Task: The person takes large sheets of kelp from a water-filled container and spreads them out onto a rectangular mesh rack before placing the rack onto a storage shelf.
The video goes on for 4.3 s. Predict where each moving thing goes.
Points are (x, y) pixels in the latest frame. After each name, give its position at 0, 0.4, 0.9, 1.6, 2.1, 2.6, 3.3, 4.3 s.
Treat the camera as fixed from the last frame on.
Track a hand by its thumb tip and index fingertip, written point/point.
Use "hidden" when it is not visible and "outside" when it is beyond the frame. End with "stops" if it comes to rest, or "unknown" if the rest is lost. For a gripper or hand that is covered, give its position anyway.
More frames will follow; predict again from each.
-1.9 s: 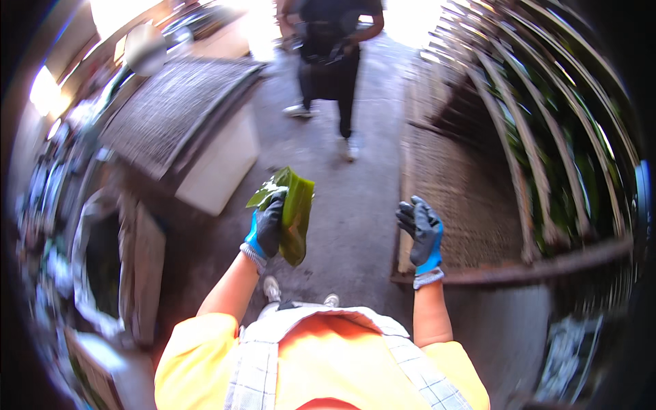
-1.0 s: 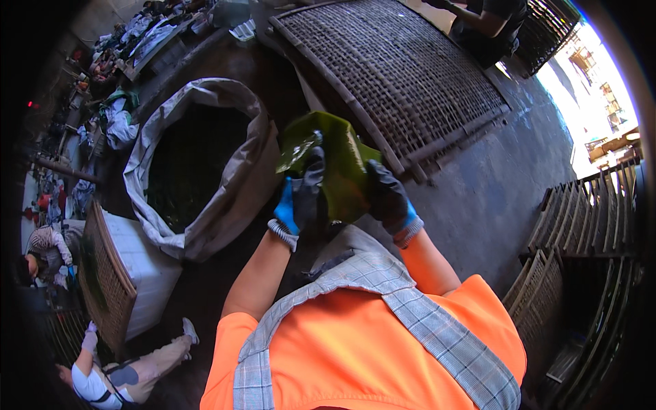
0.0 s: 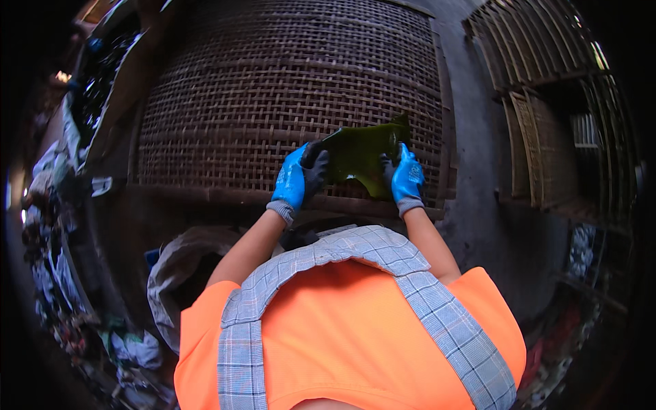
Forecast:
green kelp sheet: (364, 156) (398, 143) (454, 166) (417, 171) (405, 171) (430, 165) stops
left hand: (324, 156)/(322, 147) (370, 141)/(356, 117) (408, 135)/(408, 136) (399, 158)/(390, 144) (373, 164)/(368, 147) (176, 179)/(171, 174) (138, 186)/(135, 181) (94, 143)/(97, 135)
right hand: (386, 158)/(402, 147) (426, 155)/(424, 145) (491, 174)/(488, 159) (432, 171)/(436, 164) (427, 169)/(435, 162) (317, 103)/(315, 94) (274, 100)/(274, 94) (92, 122)/(102, 106)

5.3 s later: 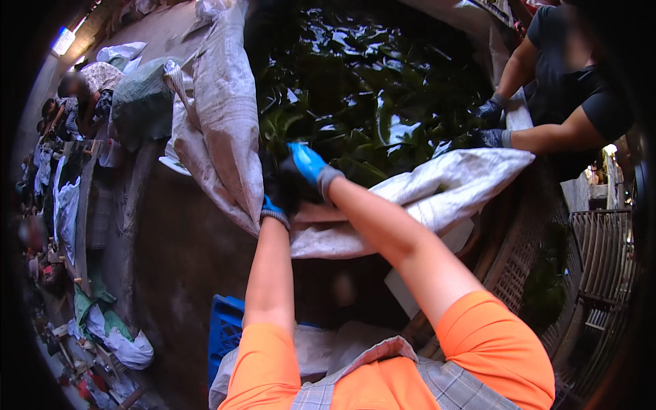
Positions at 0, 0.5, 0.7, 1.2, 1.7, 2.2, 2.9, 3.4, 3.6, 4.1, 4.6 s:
bunch of wet kelp: (282, 149) (342, 112) (424, 78) (524, 284) (517, 293) (528, 280) stops
green kelp sheet: hidden hidden hidden hidden hidden (533, 275) (582, 337) (572, 330) (558, 315) (565, 321) (565, 321)
left hand: (250, 170)/(271, 158) (316, 109)/(347, 103) (405, 100)/(426, 90) (524, 302)/(532, 278) (510, 298)/(523, 281) (533, 316)/(537, 302) (573, 335)/(577, 331) (572, 323)/(571, 322) (556, 312)/(556, 309) (537, 326)/(537, 318) (514, 291)/(505, 275)
right hand: (266, 164)/(264, 156) (344, 116)/(345, 111) (448, 99)/(433, 85) (528, 299)/(524, 292) (554, 314)/(550, 304) (547, 259)/(547, 252) (573, 334)/(579, 316) (571, 329)/(571, 321) (556, 315)/(555, 312) (565, 310)/(567, 299) (528, 310)/(529, 296)

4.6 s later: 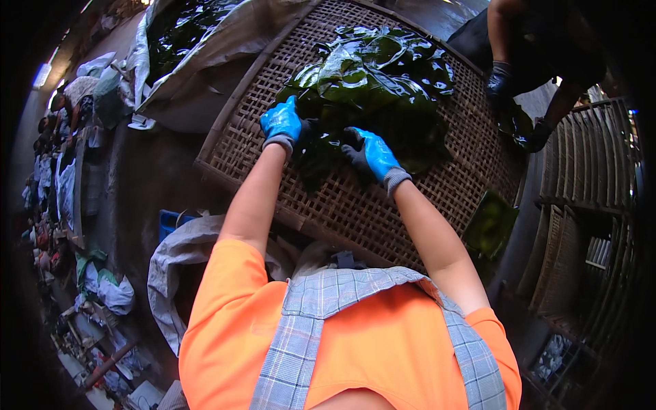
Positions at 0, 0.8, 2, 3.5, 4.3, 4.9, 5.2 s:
green kelp sheet: (323, 118) (438, 179) (451, 230) (432, 244) stops
green kelp sheet: hidden hidden hidden (346, 117) (402, 157) (499, 227) (482, 212)
left hand: (314, 120)/(290, 99) (422, 209)/(433, 186) (416, 195)/(432, 195) (322, 128)/(314, 109) (403, 140)/(412, 129) (461, 185)/(458, 170) (468, 209)/(472, 204)
right hand: (346, 145)/(349, 130) (463, 182)/(470, 168) (463, 233)/(461, 222) (375, 78)/(365, 79) (470, 152)/(473, 141) (500, 227)/(500, 214) (489, 213)/(487, 200)

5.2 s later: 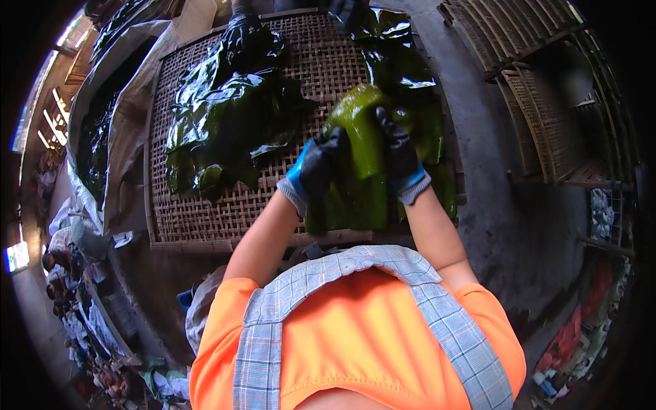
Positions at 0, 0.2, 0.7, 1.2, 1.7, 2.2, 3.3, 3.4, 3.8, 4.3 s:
green kelp sheet: (361, 131) (345, 123) (330, 135) (336, 132) stops
green kelp sheet: hidden hidden hidden (233, 125) (168, 64) (273, 196) (275, 208) stops
green kelp sheet: hidden hidden hidden hidden hidden hidden (165, 173) (173, 171) (185, 179) (225, 179)
left hand: (342, 140)/(349, 132) (323, 121)/(321, 114) (249, 163)/(228, 153) (211, 184)/(196, 162) (173, 147)/(181, 119) (243, 184)/(249, 182) (174, 159)/(197, 142) (176, 160)/(204, 140) (213, 170)/(237, 161) (214, 184)/(215, 172)
right hand: (377, 126)/(366, 116) (369, 116)/(367, 110) (341, 121)/(348, 108) (242, 91)/(260, 84) (200, 43)/(188, 35) (308, 205)/(316, 214) (214, 169)/(213, 140) (210, 171)/(215, 136) (214, 168)/(208, 151) (285, 154)/(287, 142)

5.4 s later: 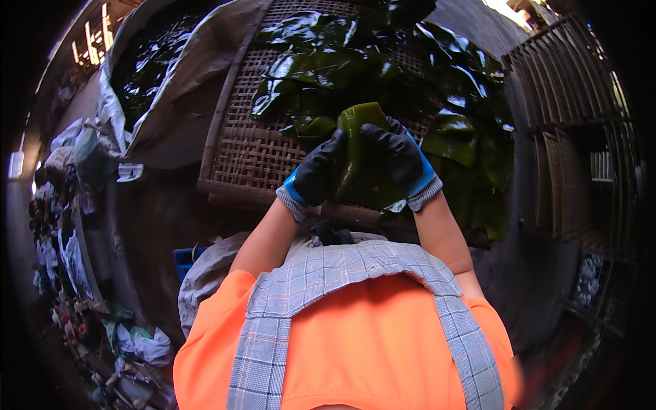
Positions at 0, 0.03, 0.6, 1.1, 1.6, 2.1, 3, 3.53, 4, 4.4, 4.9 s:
green kelp sheet: (361, 143) (355, 142) (288, 163) (279, 162) stops
green kelp sheet: hidden hidden hidden (292, 70) (310, 105) (366, 125) (292, 116) (245, 153) (302, 180) stops
woven bamboo mesh rack: (369, 97) (369, 97) (369, 97) (369, 97) (369, 97) (369, 97) (369, 97) (369, 97) (369, 97) (371, 108) (382, 107)
left hand: (335, 135)/(352, 132) (330, 136)/(346, 131) (275, 152)/(277, 153) (262, 118)/(264, 111) (294, 100)/(314, 85) (371, 138)/(374, 114) (268, 115)/(278, 111) (222, 142)/(226, 139) (203, 140)/(204, 133) (200, 155)/(207, 145) (197, 154)/(200, 141)
right hand: (367, 129)/(358, 120) (361, 126)/(352, 118) (317, 114)/(326, 105) (294, 74)/(299, 63) (309, 135)/(311, 102) (385, 116)/(380, 100) (322, 97)/(321, 89) (250, 155)/(244, 145) (318, 113)/(326, 103) (463, 237)/(467, 234) (462, 234)/(452, 221)

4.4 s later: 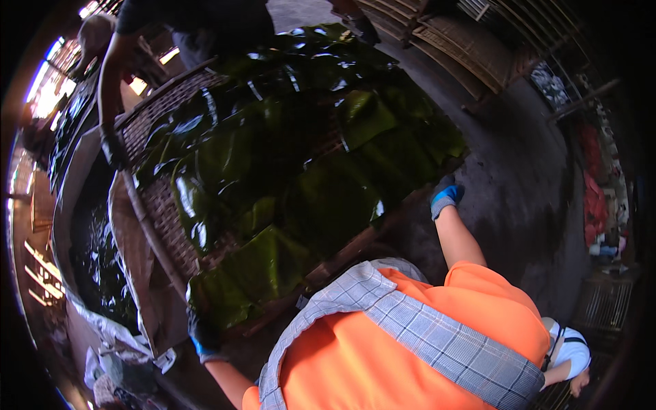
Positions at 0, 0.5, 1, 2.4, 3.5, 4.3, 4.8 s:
woven bamboo mesh rack: (282, 154) (290, 145) (314, 130) (315, 138) stops
clump of dark kelp sheets: (220, 164) (220, 164) (220, 164) (198, 215) (187, 228) stops
green kelp sheet: hidden hidden hidden hidden (301, 179) (246, 205) (247, 203)
left hand: (202, 313)/(200, 301) (200, 315)/(192, 303) (247, 275)/(254, 280) (192, 232)/(174, 231) (272, 194)/(277, 182) (236, 223)/(228, 219) (267, 207)/(255, 200)
right hand: (440, 172)/(440, 166) (437, 170)/(420, 169) (443, 148)/(440, 160) (259, 148)/(255, 155) (330, 175)/(314, 164) (265, 192)/(261, 183) (287, 135)/(284, 115)

